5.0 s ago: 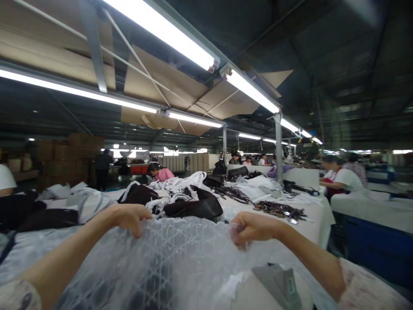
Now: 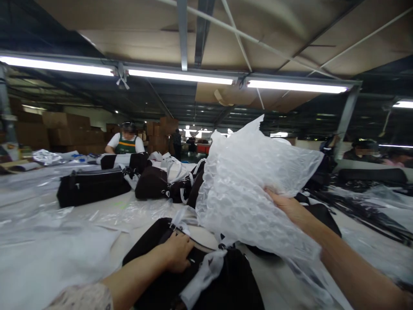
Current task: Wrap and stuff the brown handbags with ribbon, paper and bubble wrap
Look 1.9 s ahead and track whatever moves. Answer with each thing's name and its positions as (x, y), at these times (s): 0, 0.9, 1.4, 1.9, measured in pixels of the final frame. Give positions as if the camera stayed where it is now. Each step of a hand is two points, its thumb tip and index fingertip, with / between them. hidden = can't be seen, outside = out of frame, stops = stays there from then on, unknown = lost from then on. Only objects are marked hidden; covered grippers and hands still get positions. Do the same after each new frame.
clear bubble wrap sheet: hidden (236, 225) (210, 268) (259, 185)
dark brown handbag with wrapped handles: (194, 274) hidden hidden (181, 287)

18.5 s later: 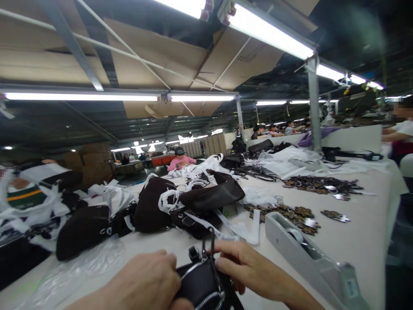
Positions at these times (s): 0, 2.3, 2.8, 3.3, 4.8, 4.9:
dark brown handbag with wrapped handles: (200, 286) outside outside outside hidden hidden
left hand: (181, 279)/(181, 301) (127, 272)/(132, 290) (74, 243)/(95, 231) outside/(49, 280) unknown

